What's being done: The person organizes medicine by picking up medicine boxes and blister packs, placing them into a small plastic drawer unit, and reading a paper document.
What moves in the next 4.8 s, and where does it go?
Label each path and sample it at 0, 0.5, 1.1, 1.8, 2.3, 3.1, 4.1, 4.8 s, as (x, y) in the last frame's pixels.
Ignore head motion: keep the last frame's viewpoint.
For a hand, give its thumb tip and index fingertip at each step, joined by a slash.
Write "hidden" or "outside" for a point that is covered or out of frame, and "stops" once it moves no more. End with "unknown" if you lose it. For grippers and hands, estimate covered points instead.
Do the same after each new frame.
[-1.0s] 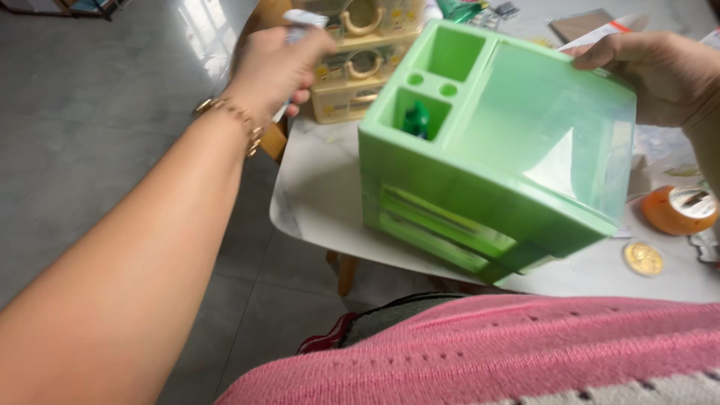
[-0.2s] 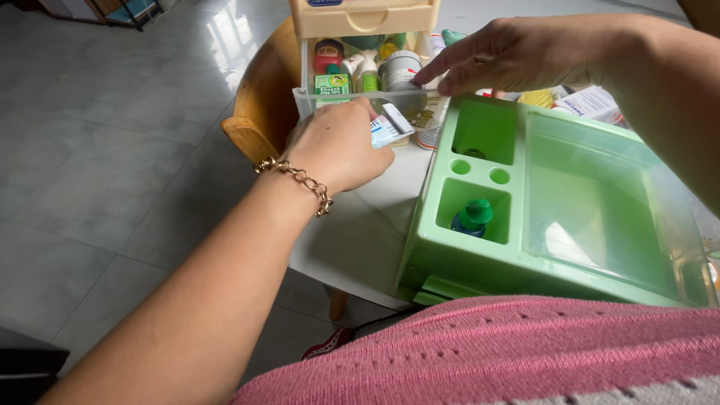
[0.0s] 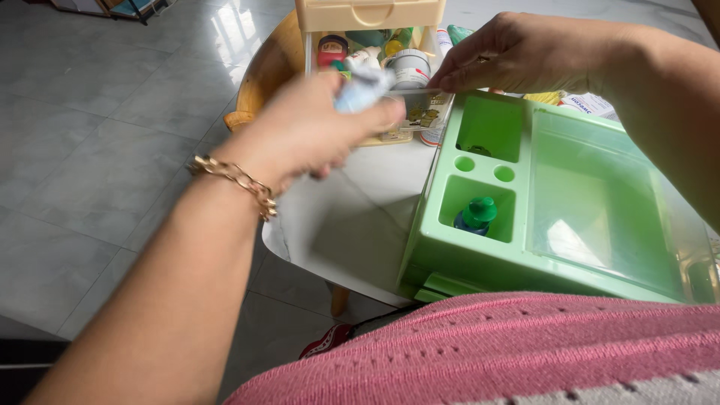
green plastic drawer organizer: (554, 205) (554, 205) (554, 205) (557, 219) (509, 208) (341, 171) (339, 185) (370, 173)
blue and white ointment tube: (362, 90) (360, 57) (356, 55) hidden hidden hidden hidden hidden
beige plastic drawer unit: (371, 58) (379, 58) (380, 60) (370, 67) (372, 74) hidden hidden hidden
left hand: (381, 114)/(361, 116) (346, 74)/(358, 33) (363, 100)/(322, 35) (360, 64)/(325, 6) (362, 45)/(332, 41) (243, 115)/(285, 115) (276, 152)/(268, 117) (351, 150)/(317, 85)
right hand: (443, 87)/(434, 90) (449, 86)/(436, 88) (460, 89)/(450, 88) (633, 170)/(612, 150) (595, 123)/(589, 128) (406, 225)/(427, 148) (402, 76)/(394, 59) (532, 226)/(541, 210)

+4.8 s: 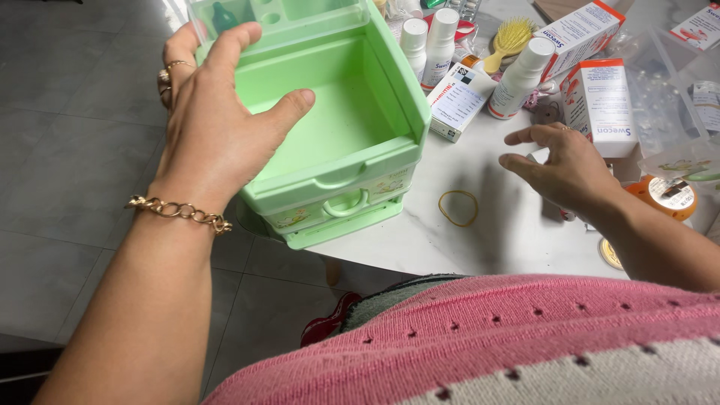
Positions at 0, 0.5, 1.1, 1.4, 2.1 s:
green plastic drawer organizer: (324, 124) (329, 120) (329, 117) (333, 115) (319, 108)
white Newbutin medicine box: (458, 101) (458, 101) (485, 110) (508, 90) (475, 121)
left hand: (306, 104)/(255, 33) (302, 103)/(264, 38) (297, 104)/(266, 41) (300, 103)/(267, 42) (271, 86)/(244, 30)
right hand: (506, 166)/(513, 148) (444, 140)/(441, 105) (454, 148)/(466, 128) (531, 81)/(495, 76) (442, 177)/(459, 122)

